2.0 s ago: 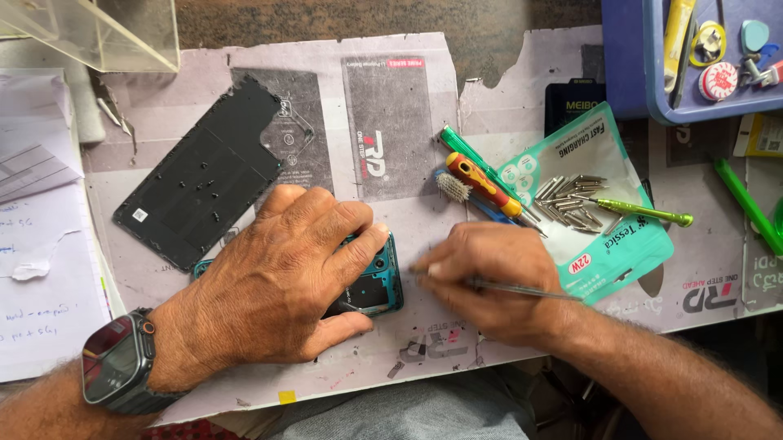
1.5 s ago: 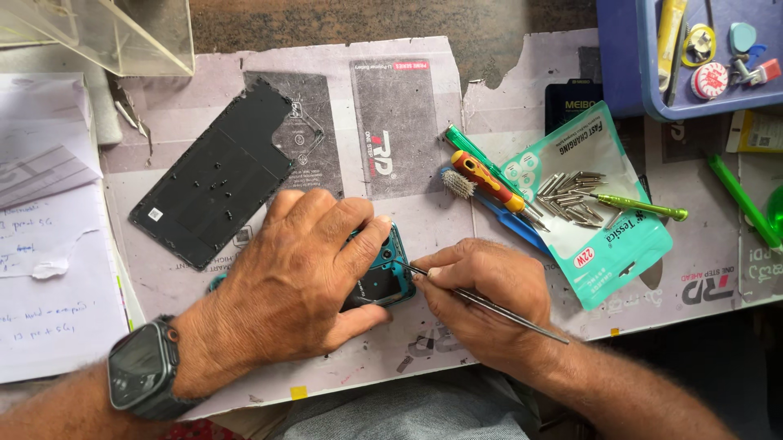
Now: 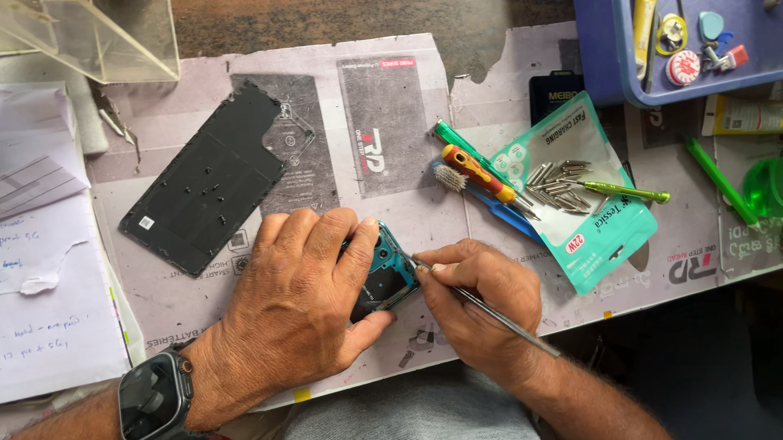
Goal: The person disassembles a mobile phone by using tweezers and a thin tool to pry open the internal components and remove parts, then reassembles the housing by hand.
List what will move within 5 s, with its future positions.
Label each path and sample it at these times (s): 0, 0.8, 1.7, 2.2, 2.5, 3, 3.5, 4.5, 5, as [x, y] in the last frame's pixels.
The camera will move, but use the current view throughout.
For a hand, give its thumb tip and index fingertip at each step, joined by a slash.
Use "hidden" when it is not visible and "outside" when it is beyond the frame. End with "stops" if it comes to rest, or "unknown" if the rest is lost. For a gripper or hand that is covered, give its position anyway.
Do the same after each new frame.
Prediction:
teal opened smartphone: [330, 293] [330, 292] [312, 296] [315, 294] [312, 296] [310, 298] [309, 294] stops
long metal tweezers: [482, 306] [480, 295] [481, 279] [485, 265] [485, 260] [483, 264] [483, 271] [485, 283] [485, 282]
left hand: [385, 326]/[370, 224] [384, 327]/[369, 224] [365, 346]/[374, 252] stops
right hand: [419, 273]/[444, 274] [418, 270]/[442, 272] [421, 281]/[441, 276] [424, 270]/[444, 259] [425, 271]/[445, 259] [425, 275]/[443, 270] [428, 281]/[449, 276] [426, 292]/[446, 284] [425, 295]/[445, 284]

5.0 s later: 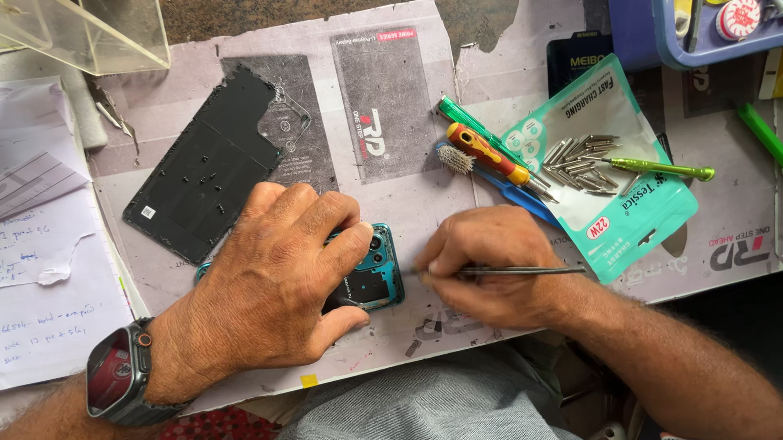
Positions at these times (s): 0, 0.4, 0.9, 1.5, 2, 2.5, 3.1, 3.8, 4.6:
teal opened smartphone: [301, 279] [305, 275] [309, 284] [309, 284] [309, 284] [309, 284] [309, 284] [306, 260] [319, 257]
long metal tweezers: [494, 271] [505, 269] [516, 265] [539, 278] [517, 303] [507, 289] [514, 285] [544, 256] [526, 259]
left hand: [367, 329]/[370, 239] [369, 329]/[367, 239] [279, 186]/[266, 202] [274, 204]/[238, 228] [304, 236]/[261, 253] [216, 149]/[151, 112] [248, 150]/[211, 95] [341, 306]/[344, 198] [341, 301]/[340, 215]
right hand: [430, 283]/[449, 272] [451, 302]/[469, 286] [473, 299]/[484, 278] [480, 314]/[490, 290] [463, 329]/[479, 310] [466, 319]/[475, 302] [478, 304]/[489, 287] [486, 280]/[496, 257] [469, 260]/[482, 244]

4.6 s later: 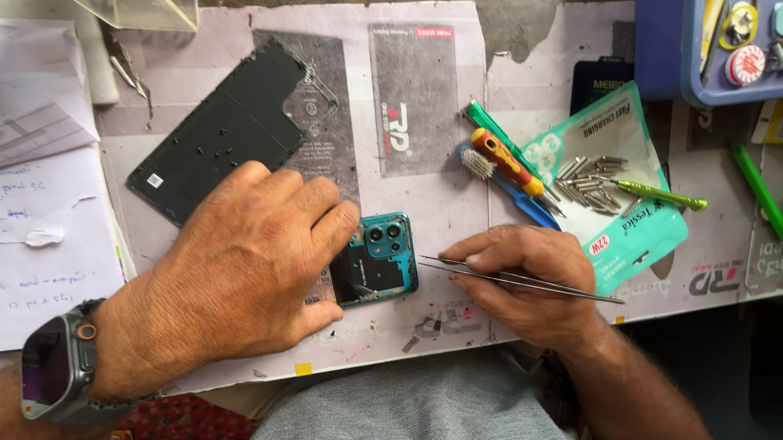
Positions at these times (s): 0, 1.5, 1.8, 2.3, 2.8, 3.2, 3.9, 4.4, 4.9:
teal opened smartphone: [318, 264] [313, 287] [322, 282] [337, 272] [341, 264] [343, 262] [365, 236] [385, 219] [387, 218]
long metal tweezers: [520, 281] [560, 341] [527, 338] [515, 298] [466, 363] [426, 382] [454, 378] [449, 375] [454, 361]
left hand: [335, 311]/[344, 224] [339, 275]/[324, 216] [323, 263]/[306, 223] [340, 281]/[322, 223] [347, 277]/[321, 221] [353, 274]/[326, 215] [367, 274]/[336, 197] [351, 295]/[360, 196] [355, 301]/[364, 199]
right hand: [465, 278]/[479, 264] [492, 343]/[498, 328] [463, 335]/[474, 316] [458, 286]/[472, 271] [406, 341]/[420, 330] [373, 355]/[385, 354] [398, 349]/[419, 351] [392, 342]/[418, 347] [396, 333]/[424, 338]

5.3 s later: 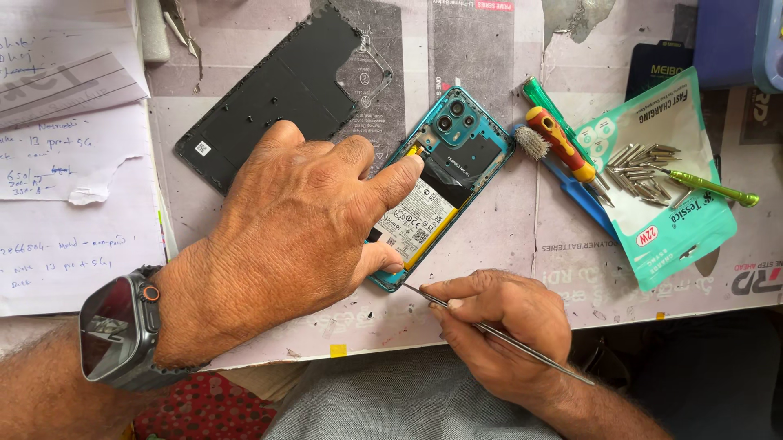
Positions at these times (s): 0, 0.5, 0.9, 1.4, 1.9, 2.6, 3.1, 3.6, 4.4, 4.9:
long metal tweezers: [497, 332] [497, 336] [498, 330] [499, 327] [494, 325] [497, 323] [505, 316] [506, 311] [511, 313] [501, 320]
left hand: [397, 270]/[416, 167] [390, 271]/[407, 171] [392, 272]/[409, 173] [399, 276]/[412, 169] [399, 276]/[413, 166] [383, 299]/[403, 169] [386, 300]/[403, 173] stops
right hand: [436, 311]/[465, 313] [434, 315]/[465, 315] [437, 313]/[466, 313] [438, 307]/[466, 311] [435, 310]/[461, 312] [438, 307]/[468, 311] [444, 299]/[470, 305] [444, 293]/[472, 299] [450, 294]/[477, 297] [440, 305]/[468, 306]

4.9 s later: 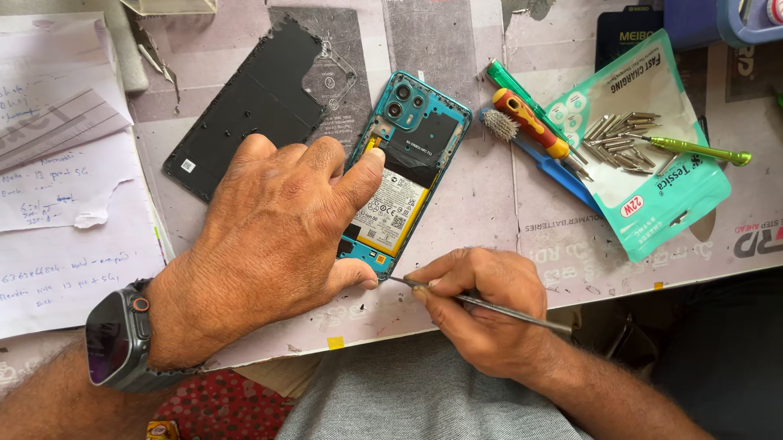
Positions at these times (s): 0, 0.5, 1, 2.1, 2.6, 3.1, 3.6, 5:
teal opened smartphone: [401, 177] [395, 183] [396, 186] [391, 184] [387, 189] [390, 186] [389, 184] [391, 201]
long metal tweezers: [480, 303] [489, 296] [488, 290] [486, 292] [483, 289] [487, 280] [476, 280] [526, 291]
left hand: [372, 290]/[375, 162] [368, 295]/[367, 173] [373, 286]/[371, 174] [369, 286]/[364, 177] [369, 289]/[365, 173] [367, 287]/[362, 175] [371, 285]/[366, 171] [367, 296]/[367, 201]
right hand: [421, 294]/[446, 292] [429, 281]/[455, 280] [426, 278]/[453, 275] [422, 274]/[449, 274] [421, 274]/[446, 272] [426, 268]/[452, 270] [417, 277]/[440, 273] [473, 306]/[474, 288]

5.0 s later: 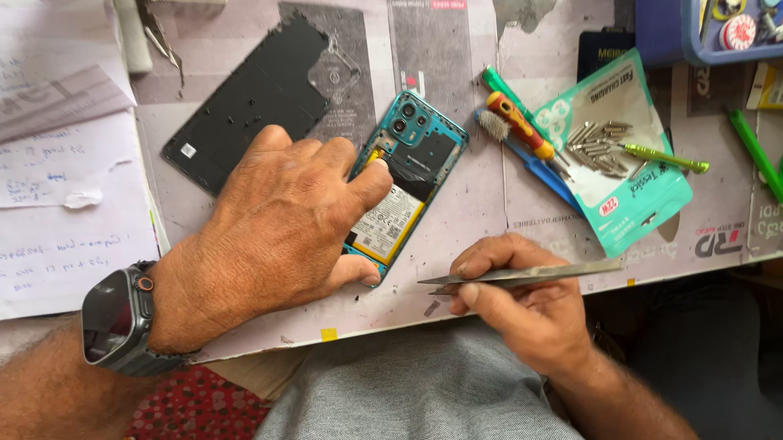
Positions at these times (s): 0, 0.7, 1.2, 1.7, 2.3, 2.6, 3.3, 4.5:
teal opened smartphone: [396, 189] [392, 208] [392, 206] [391, 205] [390, 205] [393, 204] [391, 206] [399, 199]
long metal tweezers: [520, 276] [485, 253] [482, 250] [481, 246] [478, 247] [472, 256] [483, 238] [514, 295]
right hand: [470, 292]/[472, 274] [442, 262]/[441, 257] [434, 260]/[437, 259] [436, 257]/[437, 256] [431, 259]/[434, 259] [426, 269]/[428, 265] [438, 250]/[439, 248] [465, 313]/[463, 288]

